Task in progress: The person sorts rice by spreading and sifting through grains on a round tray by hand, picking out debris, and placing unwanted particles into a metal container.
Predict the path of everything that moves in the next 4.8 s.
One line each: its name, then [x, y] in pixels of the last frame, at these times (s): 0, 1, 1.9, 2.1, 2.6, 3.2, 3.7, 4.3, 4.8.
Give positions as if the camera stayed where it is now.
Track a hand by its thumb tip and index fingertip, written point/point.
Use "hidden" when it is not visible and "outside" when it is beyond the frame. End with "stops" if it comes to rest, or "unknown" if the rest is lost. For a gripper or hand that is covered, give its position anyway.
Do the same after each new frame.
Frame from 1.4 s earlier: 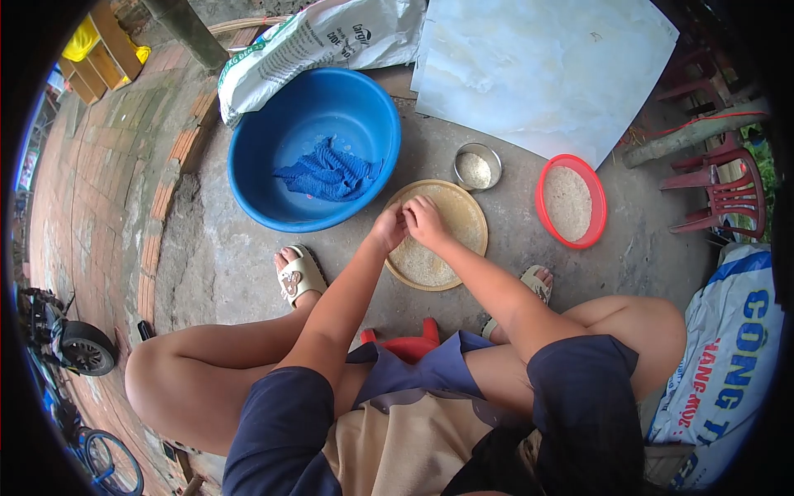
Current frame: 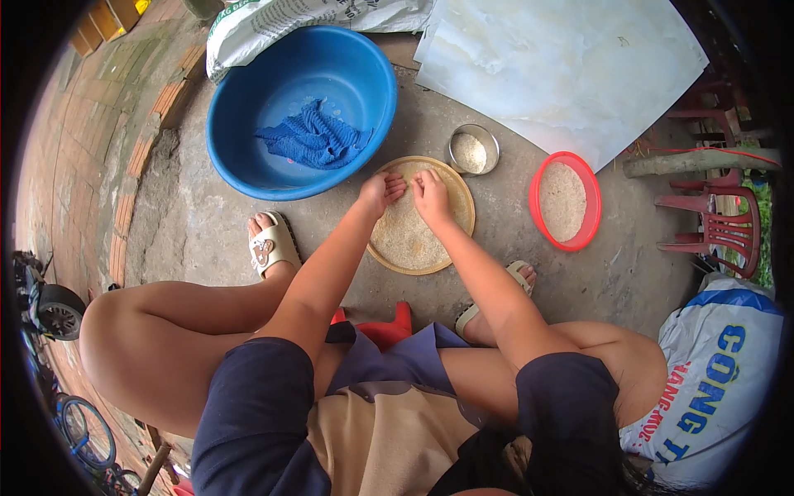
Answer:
loose white rice grains: [413, 231] [443, 226] [416, 228] [415, 228] [416, 227] [417, 232] [415, 235] [415, 235] [424, 223]
left hand: [387, 172]/[400, 176] [432, 198]/[440, 180] [383, 187]/[394, 196] [383, 184]/[397, 191] [383, 178]/[398, 178] [388, 169]/[401, 172] [398, 168]/[411, 171] [402, 171]/[415, 174] [365, 161]/[380, 163]
right hand: [410, 185]/[412, 182] [472, 202]/[475, 200] [424, 207]/[425, 200] [417, 185]/[416, 182] [431, 210]/[435, 205] [409, 209]/[409, 201] [410, 190]/[410, 182] [405, 185]/[407, 181] [381, 230]/[378, 203]

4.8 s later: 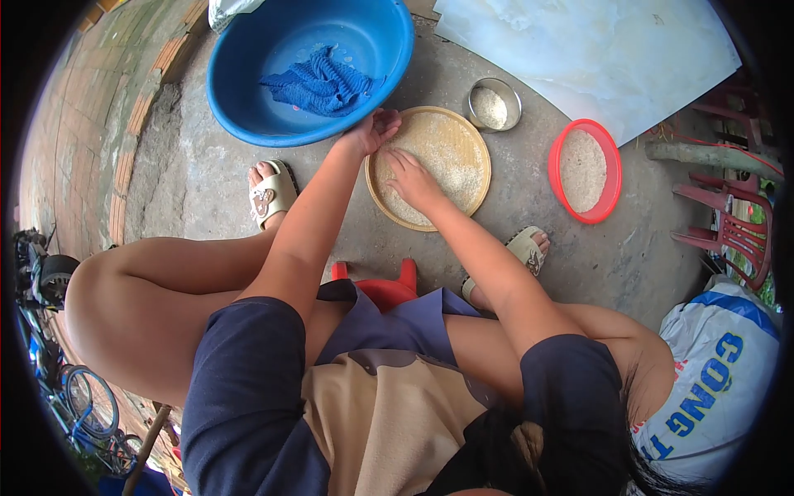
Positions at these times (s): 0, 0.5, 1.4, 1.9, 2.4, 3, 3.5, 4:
loose white rice grains: [437, 176] [424, 188] [424, 188] [424, 188] [435, 182] stops
left hand: [376, 109]/[392, 112] [399, 116]/[414, 121] [413, 118]/[427, 121] [454, 142]/[452, 136] [428, 161]/[432, 136] [429, 160]/[434, 136] [431, 143]/[430, 124] [408, 112]/[421, 114]
right hand: [390, 181]/[388, 151] [413, 143]/[412, 138] [408, 141]/[406, 133] [450, 116]/[434, 112] [505, 83]/[498, 94] [458, 136]/[460, 125] [449, 138]/[450, 130] [446, 126]/[448, 123]

